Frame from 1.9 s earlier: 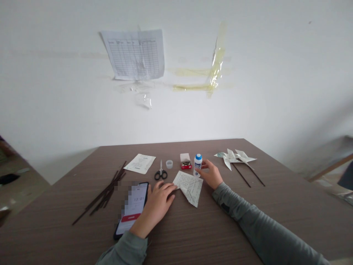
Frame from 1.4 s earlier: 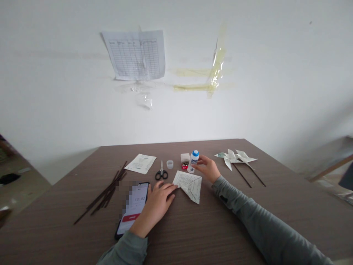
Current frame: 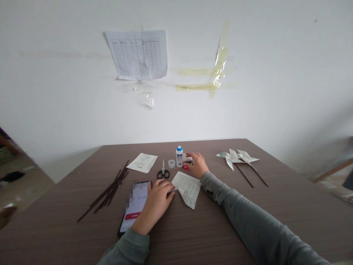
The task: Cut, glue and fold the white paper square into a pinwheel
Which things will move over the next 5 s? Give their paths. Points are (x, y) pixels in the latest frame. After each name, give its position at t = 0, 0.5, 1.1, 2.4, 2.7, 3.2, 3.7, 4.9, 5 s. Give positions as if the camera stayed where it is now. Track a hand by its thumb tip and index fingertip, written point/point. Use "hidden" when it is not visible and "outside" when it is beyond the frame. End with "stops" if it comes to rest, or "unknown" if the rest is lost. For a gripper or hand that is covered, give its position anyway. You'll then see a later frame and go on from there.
left hand: (170, 192)/(177, 189) (175, 193)/(180, 187) (176, 192)/(180, 188) (182, 198)/(181, 187) (182, 199)/(182, 186) (183, 200)/(188, 189) (183, 200)/(189, 190) stops
right hand: (185, 165)/(182, 157) (197, 195)/(194, 194) (194, 202)/(191, 195) (195, 189)/(191, 187) (195, 189)/(192, 191) (195, 190)/(192, 193) (196, 191)/(189, 188) (195, 190)/(188, 192) (195, 190)/(189, 193)

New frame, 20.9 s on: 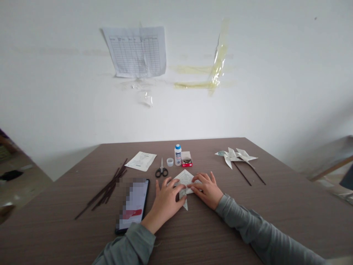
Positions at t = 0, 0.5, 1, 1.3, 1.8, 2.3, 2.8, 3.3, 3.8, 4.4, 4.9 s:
left hand: (182, 197)/(186, 189) (182, 197)/(186, 189) (181, 196)/(186, 189) (181, 196)/(186, 187) (180, 196)/(187, 189) (181, 197)/(186, 189) (181, 197)/(186, 188) (181, 197)/(186, 187) (180, 197)/(185, 185) (171, 192)/(179, 180) (169, 188)/(177, 178)

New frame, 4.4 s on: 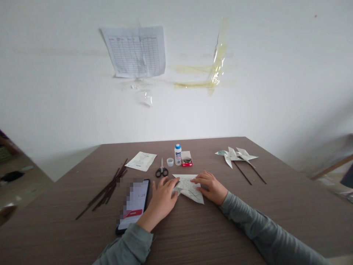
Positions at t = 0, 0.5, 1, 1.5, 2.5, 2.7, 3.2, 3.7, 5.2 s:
white glue bottle with blue top: (178, 155) (178, 155) (178, 155) (178, 155) (179, 153) (185, 156) (196, 167) (198, 166) (193, 172)
left hand: (171, 192)/(180, 180) (170, 188)/(177, 178) (172, 191)/(178, 184) (170, 191)/(176, 182) (170, 192)/(175, 183) (170, 191)/(175, 182) (172, 190)/(177, 183) (173, 191)/(179, 184) (184, 199)/(182, 186)
right hand: (198, 187)/(188, 182) (197, 190)/(188, 183) (196, 187)/(188, 179) (190, 165)/(179, 160) (188, 159)/(173, 154) (191, 160)/(178, 156) (200, 168)/(189, 164) (202, 166)/(194, 160) (186, 178)/(194, 179)

